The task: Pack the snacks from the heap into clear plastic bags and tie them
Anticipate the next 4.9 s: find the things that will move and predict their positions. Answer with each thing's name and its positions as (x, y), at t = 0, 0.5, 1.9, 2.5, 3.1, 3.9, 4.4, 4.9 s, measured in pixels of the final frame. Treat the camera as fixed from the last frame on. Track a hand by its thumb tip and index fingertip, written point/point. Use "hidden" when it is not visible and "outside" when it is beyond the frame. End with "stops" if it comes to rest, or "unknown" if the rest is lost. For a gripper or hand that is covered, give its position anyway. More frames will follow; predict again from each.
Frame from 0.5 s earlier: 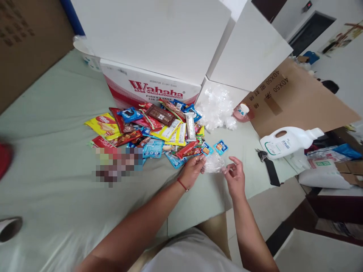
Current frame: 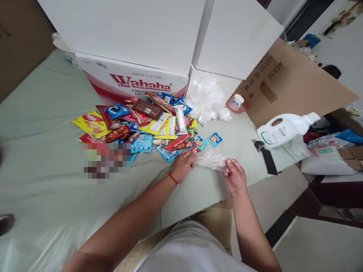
clear plastic wrap: (211, 160) (199, 165) (186, 180) (178, 194) (177, 204) (187, 192) (188, 188) (189, 191)
left hand: (197, 149)/(193, 159) (175, 157)/(168, 158) (158, 172)/(150, 176) (144, 185)/(144, 191) (139, 252)/(152, 245) (165, 189)/(166, 179) (158, 181)/(159, 167) (161, 200)/(157, 180)
right hand: (228, 159)/(227, 160) (223, 166)/(221, 163) (221, 162)/(222, 159) (195, 177)/(194, 177) (178, 168)/(187, 170) (197, 157)/(193, 154) (206, 178)/(202, 173) (182, 144)/(178, 140)

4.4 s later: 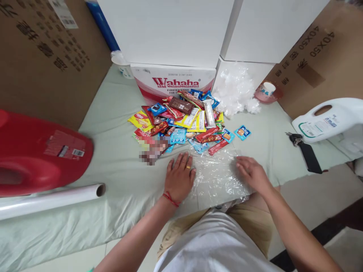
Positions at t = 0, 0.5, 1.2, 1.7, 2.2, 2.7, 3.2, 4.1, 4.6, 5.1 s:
red snack bar: (218, 147) (218, 147) (217, 147) (227, 139) (210, 175) (208, 175) (221, 170) (216, 173) stops
red snack bar with printed picture: (208, 135) (207, 136) (219, 141) (224, 138) (207, 173) (205, 172) (217, 167) (209, 173) stops
left hand: (193, 168)/(192, 156) (196, 184)/(192, 167) (201, 189)/(190, 167) (202, 191)/(190, 168) (204, 192)/(190, 168) (204, 191)/(190, 168) (204, 192)/(189, 167) (201, 187)/(188, 164) stops
right hand: (237, 169)/(232, 164) (212, 135)/(207, 132) (225, 144)/(222, 143) (233, 143)/(230, 140) (218, 174)/(216, 172) (213, 179)/(213, 174) (224, 173)/(222, 171) (201, 106)/(201, 107) unknown

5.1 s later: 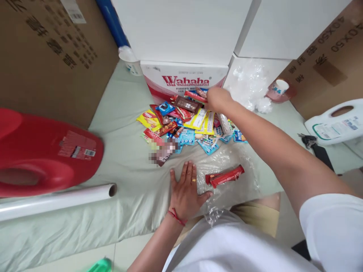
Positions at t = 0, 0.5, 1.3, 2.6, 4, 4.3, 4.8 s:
clear plastic wrap: (228, 181) (228, 181) (228, 181) (216, 167) (220, 168) (219, 167) (229, 166)
red snack bar: (227, 177) (227, 177) (218, 179) (223, 175) (223, 175) (223, 175) (232, 171)
long red-brown snack packet: (197, 96) (219, 165) (216, 173) (225, 168) (225, 168) (225, 168) (236, 164)
left hand: (211, 190)/(195, 165) (212, 190)/(196, 164) (209, 187)/(195, 164) (198, 179)/(199, 175) (199, 176)/(198, 182) (196, 170)/(194, 175) (233, 183)/(238, 173)
right hand: (202, 103)/(208, 99) (232, 167)/(231, 166) (224, 178)/(220, 173) (215, 161)/(218, 164) (242, 175)/(235, 169) (240, 162)/(238, 162) (248, 146)/(243, 154)

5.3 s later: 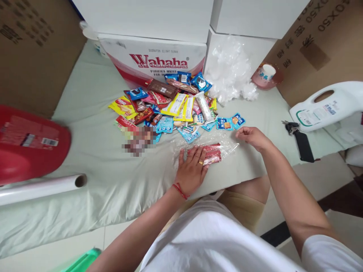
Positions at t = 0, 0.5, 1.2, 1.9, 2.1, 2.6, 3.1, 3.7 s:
clear plastic wrap: (210, 153) (207, 155) (203, 164) (202, 168) (203, 167) (213, 159) (210, 160) (203, 159)
red snack bar: (211, 159) (214, 161) (201, 167) (203, 170) (202, 169) (209, 162) (210, 163) hidden
long red-brown snack packet: (209, 150) (210, 153) (199, 159) (203, 163) (203, 161) (207, 155) (206, 155) (202, 156)
left hand: (208, 165)/(207, 150) (208, 166)/(208, 154) (183, 169)/(187, 164) (184, 181)/(181, 186) (188, 174)/(185, 179) (207, 169)/(203, 156) (202, 170)/(203, 155) (201, 174)/(206, 159)
right hand: (235, 135)/(238, 136) (202, 143)/(200, 138) (209, 165)/(197, 163) (210, 178)/(200, 173) (204, 179)/(196, 172) (240, 153)/(237, 144) (226, 150)/(226, 153) (206, 171)/(202, 159)

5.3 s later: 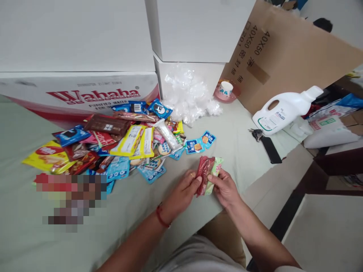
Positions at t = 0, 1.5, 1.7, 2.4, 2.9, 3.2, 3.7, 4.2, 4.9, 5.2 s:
clear plastic wrap: (208, 175) (230, 96) stops
clear plastic wrap: hidden hidden hidden (178, 119) (157, 181) (163, 183) (157, 186) (171, 179) (167, 179) (166, 194)
right hand: (208, 175)/(207, 169) (233, 100)/(232, 100) (210, 114)/(208, 114) (174, 109)/(178, 110) (168, 187)/(175, 183) (179, 182)/(180, 172) (174, 203)/(169, 195) (178, 189)/(186, 185) (171, 189)/(172, 181) (170, 184)/(173, 179)

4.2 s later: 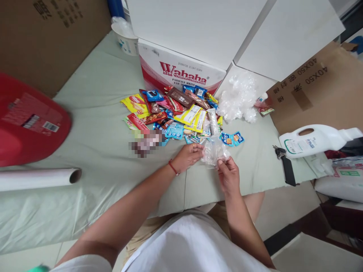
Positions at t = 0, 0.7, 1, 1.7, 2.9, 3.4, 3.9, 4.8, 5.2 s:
clear plastic wrap: (214, 153) (211, 151) (206, 162) (218, 155) (228, 160) (218, 157) (215, 154) (215, 154) (225, 162)
left hand: (208, 152)/(203, 149) (208, 153)/(205, 151) (210, 153)/(203, 150) (201, 146)/(198, 147) (206, 153)/(202, 152) (208, 156)/(202, 154) (205, 153)/(200, 152) (203, 150)/(201, 146) (199, 147)/(197, 148)
right hand: (219, 160)/(222, 162) (211, 160)/(211, 155) (213, 155)/(212, 154) (245, 170)/(245, 169) (211, 168)/(206, 166) (219, 144)/(219, 138) (218, 144)/(221, 131) (227, 148)/(226, 148) (224, 182)/(220, 181)

